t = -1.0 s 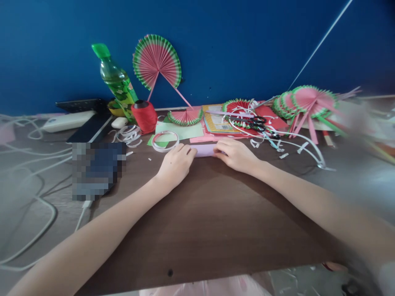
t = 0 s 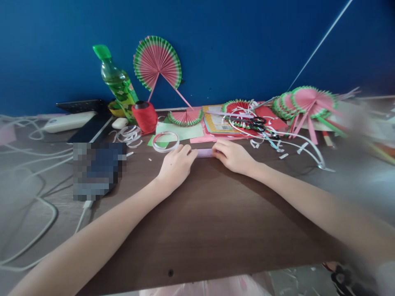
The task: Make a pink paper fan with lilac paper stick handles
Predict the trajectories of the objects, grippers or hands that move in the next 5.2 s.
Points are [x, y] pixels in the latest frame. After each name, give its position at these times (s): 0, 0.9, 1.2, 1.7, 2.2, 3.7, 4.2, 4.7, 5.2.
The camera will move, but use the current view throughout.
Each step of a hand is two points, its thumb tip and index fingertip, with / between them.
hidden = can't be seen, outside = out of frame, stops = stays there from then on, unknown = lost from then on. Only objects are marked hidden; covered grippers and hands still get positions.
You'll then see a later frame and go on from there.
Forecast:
lilac paper: [205, 153] [204, 153] [205, 154] [203, 154] [208, 153] [199, 155] [200, 155] [200, 155] [195, 155]
white tape roll: [165, 142] [165, 142] [165, 142] [165, 142] [165, 142] [166, 141] [170, 123] [182, 135] [185, 135]
left hand: [188, 156]/[191, 159] [187, 155]/[191, 157] [187, 158]/[191, 160] [195, 168]/[199, 154] [197, 165]/[199, 153] [168, 149]/[169, 150] [177, 133]/[173, 133] [191, 148]/[196, 148] [193, 149]/[194, 153]
right hand: [213, 153]/[215, 156] [213, 152]/[216, 155] [213, 151]/[214, 154] [212, 157]/[205, 155] [224, 153]/[224, 159] [206, 154]/[208, 156] [207, 153]/[207, 156] [208, 153]/[207, 156] [199, 149]/[194, 138]

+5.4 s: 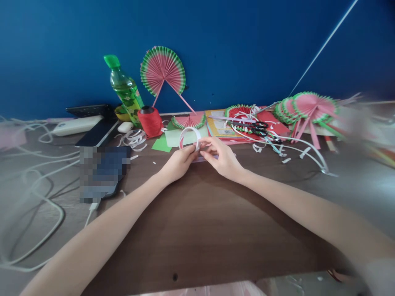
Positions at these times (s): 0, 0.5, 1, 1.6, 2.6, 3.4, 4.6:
white tape roll: [190, 140] [190, 140] [191, 140] [193, 143] [192, 143] [166, 132] [176, 145]
left hand: [198, 153]/[200, 156] [198, 153]/[198, 158] [196, 154]/[197, 158] [192, 153]/[201, 146] [188, 148]/[194, 154] [168, 138]/[177, 137] [195, 165]/[192, 164]
right hand: [203, 153]/[199, 144] [204, 153]/[202, 148] [203, 152]/[207, 152] [205, 147]/[211, 148] [206, 154]/[210, 156] stops

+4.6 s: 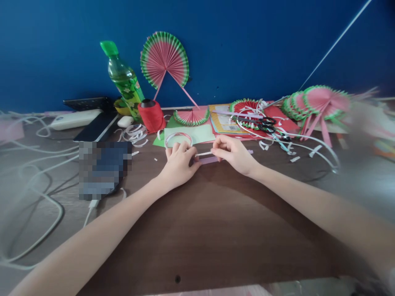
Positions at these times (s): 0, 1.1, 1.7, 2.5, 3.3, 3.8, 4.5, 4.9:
left hand: [198, 162]/[195, 162] [193, 163]/[195, 157] [193, 163]/[194, 157] [194, 163]/[197, 161] [194, 163]/[198, 161] [194, 163]/[197, 161] [194, 163]/[196, 162] [199, 166]/[211, 162]

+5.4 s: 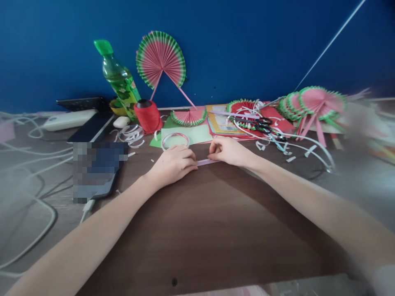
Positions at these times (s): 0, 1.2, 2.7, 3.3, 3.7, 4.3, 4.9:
white tape roll: [175, 142] [177, 142] [190, 141] [195, 142] stops
left hand: [198, 166]/[196, 166] [180, 152]/[182, 151] [205, 151]/[201, 140] [199, 150]/[201, 146] [200, 150]/[198, 150] stops
right hand: [208, 159]/[212, 155] [205, 152]/[212, 154] [206, 151]/[204, 145] [204, 148]/[205, 150] [206, 148]/[205, 150] [205, 149]/[207, 152] [208, 150]/[206, 154]

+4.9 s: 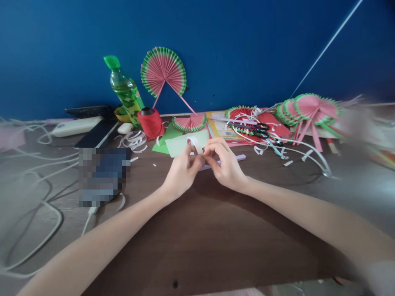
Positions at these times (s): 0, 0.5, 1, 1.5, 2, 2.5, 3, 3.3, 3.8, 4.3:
left hand: [200, 157]/[198, 158] [199, 151]/[200, 153] [199, 153]/[199, 153] [200, 157]/[198, 157] [202, 152]/[201, 154] [201, 153]/[200, 153] [196, 146]/[197, 148] [202, 153]/[200, 145] [204, 157]/[203, 145] [201, 152]/[202, 141]

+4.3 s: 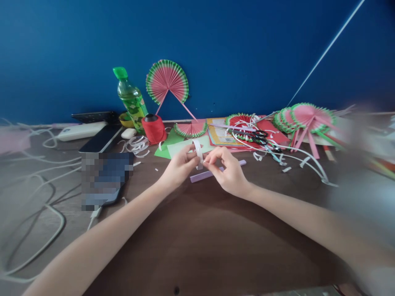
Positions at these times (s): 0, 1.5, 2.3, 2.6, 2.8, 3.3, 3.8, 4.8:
lilac paper: [210, 173] [210, 173] [210, 173] [210, 173] [210, 173] [223, 170] [214, 169] [221, 179]
white tape roll: [197, 154] [200, 152] [198, 156] [193, 153] [183, 145] [176, 155] stops
white tape piece: hidden hidden hidden [211, 151] [217, 143] [221, 139] [215, 158] [218, 169]
left hand: [203, 157]/[204, 147] [197, 154]/[205, 152] [199, 156]/[207, 156] [189, 149]/[197, 147] [184, 152]/[190, 146] [209, 178]/[211, 172] [209, 185]/[209, 178] [221, 202]/[226, 187]
right hand: [207, 163]/[212, 166] [209, 153]/[215, 147] [212, 153]/[216, 143] [223, 140]/[223, 131] [226, 135]/[226, 128] [224, 134]/[227, 127] [214, 152]/[217, 146] [217, 163]/[217, 158]

